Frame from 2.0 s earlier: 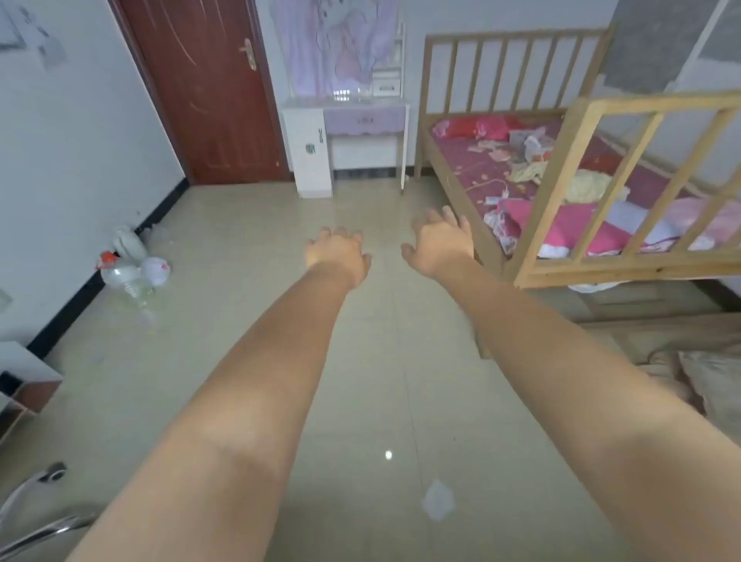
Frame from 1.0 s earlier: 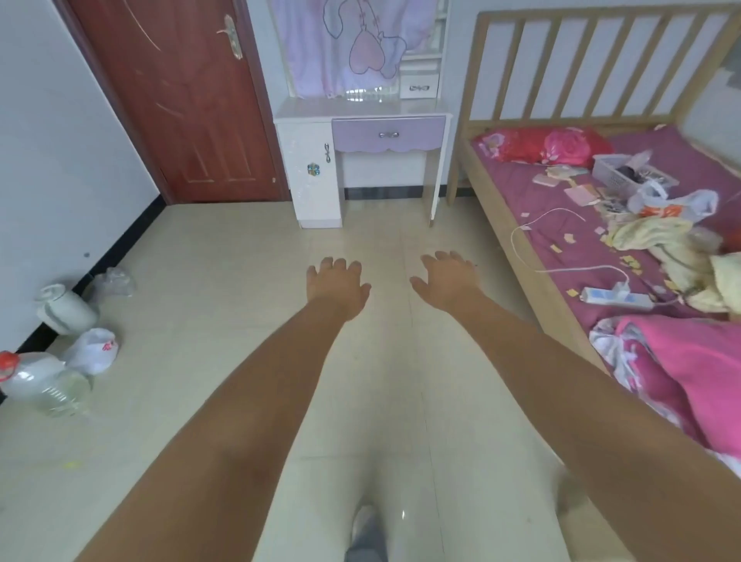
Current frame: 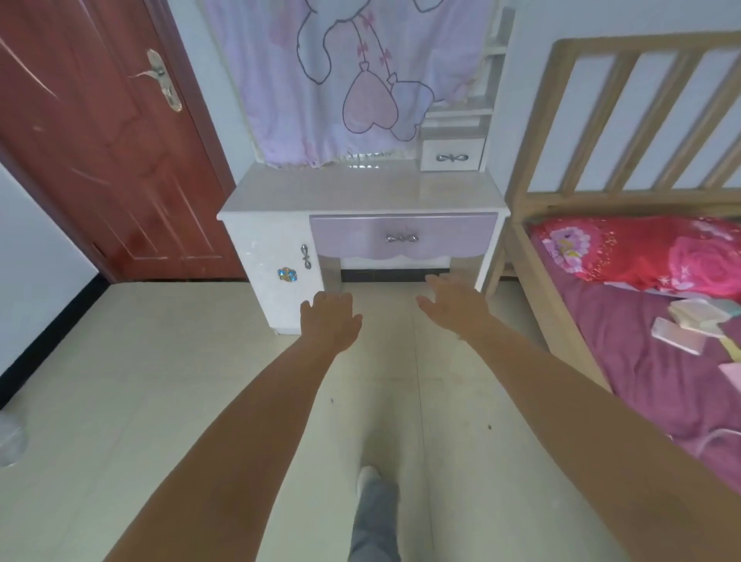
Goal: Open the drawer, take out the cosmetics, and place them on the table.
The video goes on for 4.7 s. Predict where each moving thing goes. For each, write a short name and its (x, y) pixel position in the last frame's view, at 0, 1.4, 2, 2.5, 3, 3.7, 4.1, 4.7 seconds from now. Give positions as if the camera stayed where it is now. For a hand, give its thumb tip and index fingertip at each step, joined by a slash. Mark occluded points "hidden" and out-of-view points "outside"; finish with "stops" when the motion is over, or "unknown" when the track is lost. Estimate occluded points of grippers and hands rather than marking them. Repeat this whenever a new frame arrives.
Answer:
wooden drawer with lilac front: (402, 235) (404, 231) (407, 241) (406, 246) (403, 247) (401, 250) (394, 239) (374, 251)
flat peach cosmetic bottle: hidden hidden (347, 228) (347, 228) (347, 228) (347, 228) (334, 241) (353, 236)
left hand: (356, 311)/(343, 301) (354, 233)/(355, 219) (347, 257)/(352, 249) (350, 263)/(357, 253) (345, 276)/(351, 265) (352, 281)/(350, 270) (320, 266)/(318, 262) (336, 250)/(333, 247)
right hand: (420, 293)/(429, 279) (404, 263)/(403, 250) (408, 284)/(406, 272) (407, 289)/(405, 275) (408, 273)/(410, 262) (388, 266)/(399, 267) (347, 258)/(346, 261) (362, 258)/(365, 253)

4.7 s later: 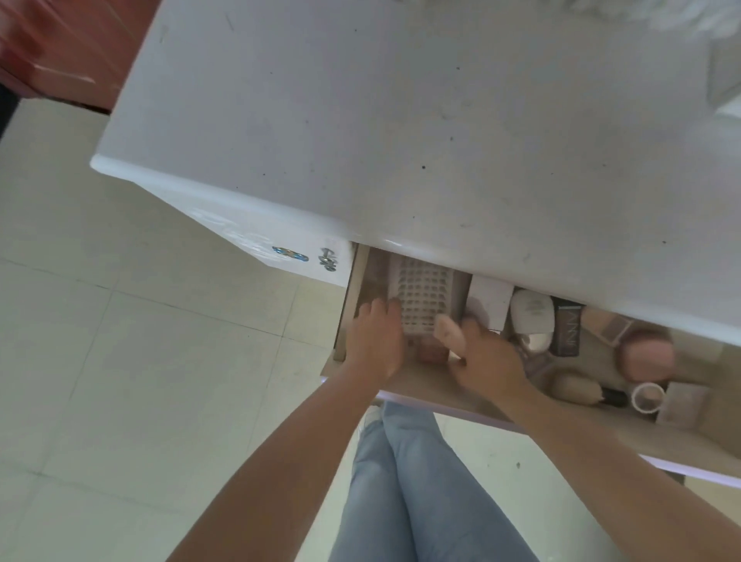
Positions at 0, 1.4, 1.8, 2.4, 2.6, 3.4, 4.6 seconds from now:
clear false eyelash box: (420, 295) (348, 273) (216, 172) (180, 109) (181, 114) (172, 120) (172, 120)
flat peach cosmetic bottle: (455, 338) (465, 289) (334, 180) (252, 129) (243, 125) (257, 128) (257, 128)
rectangular mirrored palette: (489, 301) (489, 301) (489, 301) hidden hidden (486, 302) (574, 367)
left hand: (398, 320)/(393, 295) (372, 342)/(320, 259) (262, 229)/(182, 163) (203, 148)/(150, 90) (194, 144)/(146, 91) (343, 317)/(353, 267) (460, 359)/(456, 354)
right hand: (452, 355)/(460, 327) (467, 312)/(462, 276) (357, 177)/(320, 146) (268, 163)/(270, 170) (258, 149)/(248, 144) (456, 315)/(498, 305) (540, 381)/(577, 357)

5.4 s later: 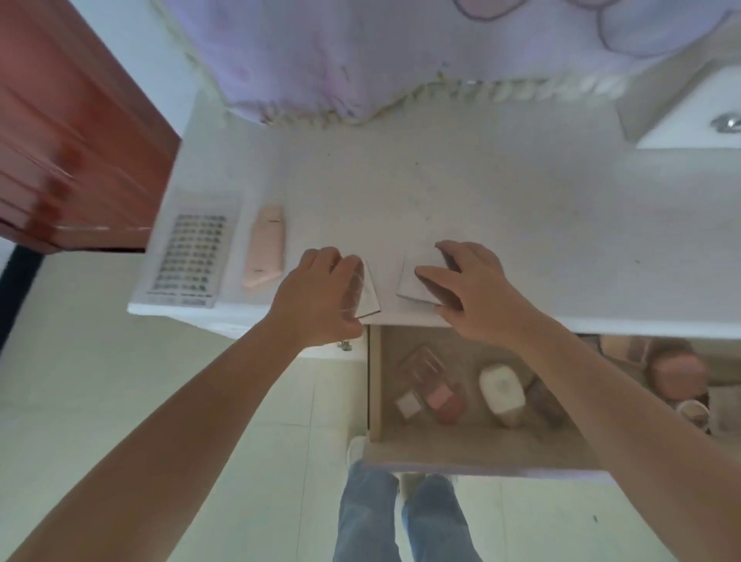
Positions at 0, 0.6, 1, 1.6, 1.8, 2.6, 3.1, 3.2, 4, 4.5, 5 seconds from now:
square silver box with ring print: (357, 292) (331, 268) (319, 264) stops
rectangular mirrored palette: (428, 278) (394, 268) (402, 265) stops
small mauve eyeshadow quad: (424, 366) (424, 366) (424, 366) (425, 366) (431, 365) (487, 373) (487, 335) (488, 328) (488, 271) (484, 277) (484, 277)
white oval bottle: (502, 393) (502, 393) (502, 393) (496, 385) (497, 382) (560, 371) (558, 264) (559, 265) (549, 279) stops
left hand: (351, 320)/(352, 269) (327, 289)/(340, 246) (396, 390)/(402, 389) (442, 385)/(425, 351) (441, 371)/(422, 340) (500, 393)/(481, 348) (505, 280)/(473, 255) (509, 281)/(476, 260) (510, 275)/(469, 246) (412, 413)/(412, 389) (414, 403)/(397, 382)
right hand: (443, 312)/(424, 277) (406, 289)/(380, 260) (451, 337)/(449, 335) (481, 396)/(522, 366) (485, 393)/(519, 368) (561, 397)/(547, 332) (600, 279)/(565, 281) (602, 287)/(572, 291) (559, 284)/(537, 255) (496, 394)/(490, 389) (442, 407)/(463, 375)

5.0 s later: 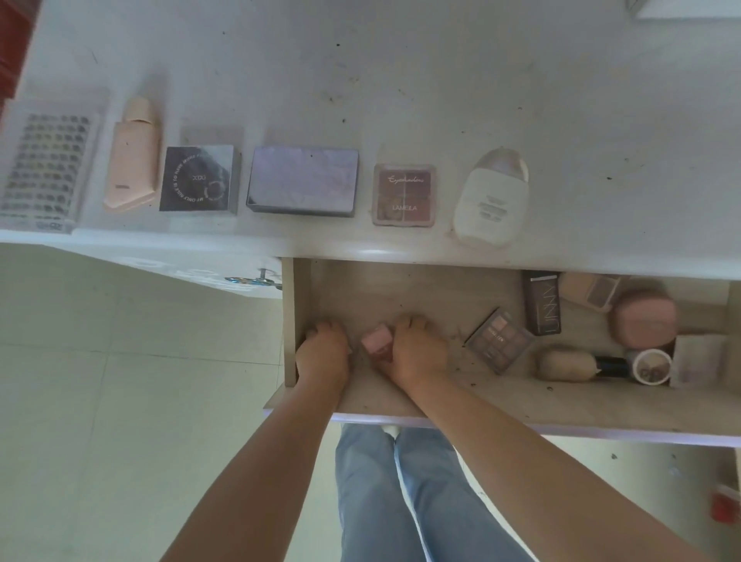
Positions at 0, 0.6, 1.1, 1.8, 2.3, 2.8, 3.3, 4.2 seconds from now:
tiny clear case with white powder: (342, 345) (345, 327) (578, 226) (571, 215) (564, 213) stops
small pink blush palette: (379, 342) (392, 335) (674, 246) (645, 217) stops
nine-pan eyeshadow palette: (499, 340) (499, 340) (499, 340) (499, 340) (509, 336) (512, 333) (679, 302) (735, 222)
brown UNNY bottle with black cap: (542, 301) (542, 301) (542, 301) (542, 301) (541, 288) (578, 304) outside outside
left hand: (343, 347)/(329, 324) (353, 332)/(330, 303) (550, 276)/(555, 220) (576, 241)/(571, 203) (514, 364)/(473, 327) (519, 356)/(484, 314) (678, 352)/(638, 272) (711, 258)/(726, 185)
right hand: (374, 352)/(404, 318) (404, 353)/(408, 321) (670, 285)/(684, 236) (682, 246)/(676, 227) (523, 305)/(552, 273) (585, 328)/(592, 291) outside outside

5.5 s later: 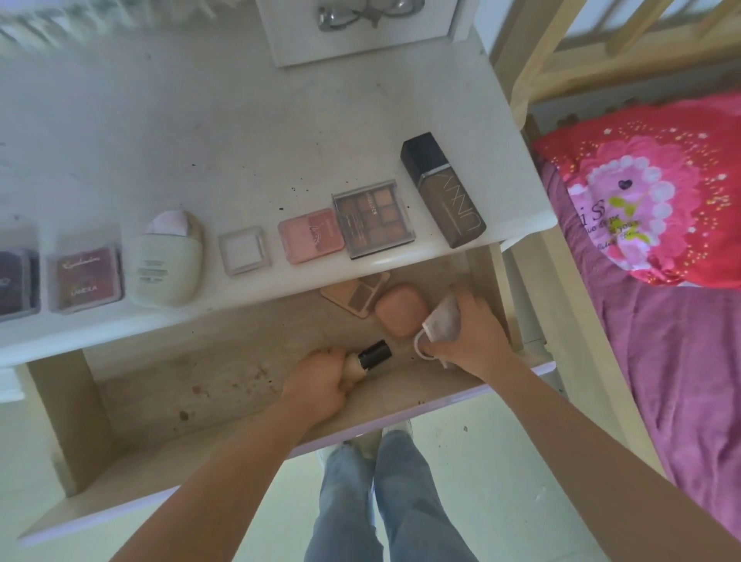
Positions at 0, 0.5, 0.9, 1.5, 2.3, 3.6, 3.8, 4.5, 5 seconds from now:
beige foundation bottle with black cap: (358, 365) (408, 214) (406, 86) (449, 89) (451, 71) stops
clear square highlighter palette: (442, 322) (522, 180) (487, 189) (492, 180) stops
tan contour palette: (355, 292) (355, 292) (355, 292) (355, 292) (355, 292) (329, 170) (313, 126) (293, 126) (293, 126)
rounded pink compact: (402, 309) (402, 309) (402, 309) (402, 309) (402, 309) (431, 113) (386, 97) (368, 106) (368, 106)
left hand: (348, 373)/(343, 354) (413, 219)/(399, 200) (412, 83)/(405, 76) (447, 62)/(448, 54) (381, 320)/(378, 324) (336, 228)/(288, 155) (309, 172)/(291, 109) (318, 178)/(294, 150) (329, 426)/(322, 424)
right hand: (420, 346)/(444, 294) (498, 217)/(514, 148) (487, 224)/(463, 183) (503, 131)/(494, 140) (424, 325)/(437, 320) (422, 174)/(425, 54) (397, 139)/(362, 47) (391, 126)/(379, 104) (433, 343)/(452, 306)

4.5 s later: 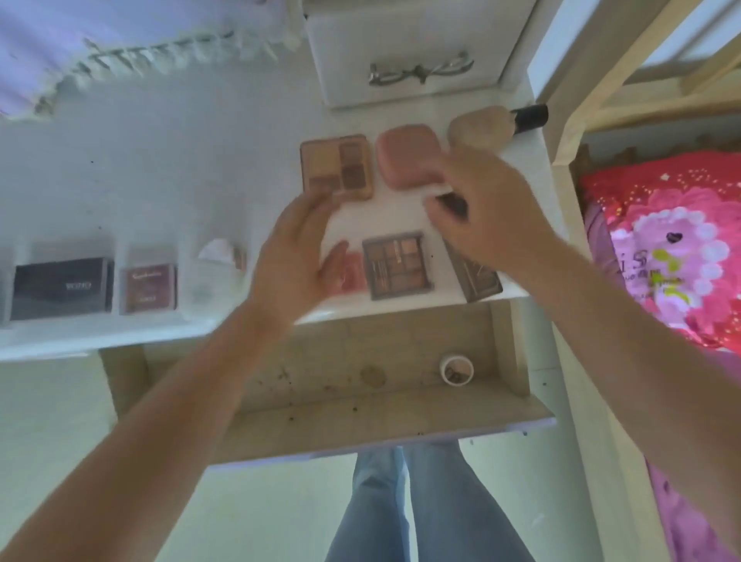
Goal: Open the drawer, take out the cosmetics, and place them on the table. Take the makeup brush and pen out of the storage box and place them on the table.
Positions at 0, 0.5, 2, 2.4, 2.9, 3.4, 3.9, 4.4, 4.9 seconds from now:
wooden drawer with lilac front: (324, 388) (324, 388) (324, 388) (324, 388) (321, 374) (301, 366) (292, 334) (239, 379) hidden
small round white jar: (456, 371) (445, 368) (290, 219) (287, 222) (287, 222) (287, 222) (287, 222) (287, 222) hidden
left hand: (349, 234)/(332, 202) (334, 444)/(329, 437) (245, 290)/(224, 252) (260, 314)/(230, 282) (290, 452)/(259, 401) (260, 407)/(204, 357) (264, 378)/(208, 298) (126, 411)/(102, 369) unknown
right hand: (420, 201)/(413, 173) (444, 375)/(468, 342) (289, 238)/(286, 213) (281, 273)/(299, 256) (397, 435)/(370, 384) (388, 394)/(377, 330) (389, 329)/(372, 258) (170, 374)/(167, 342) unknown

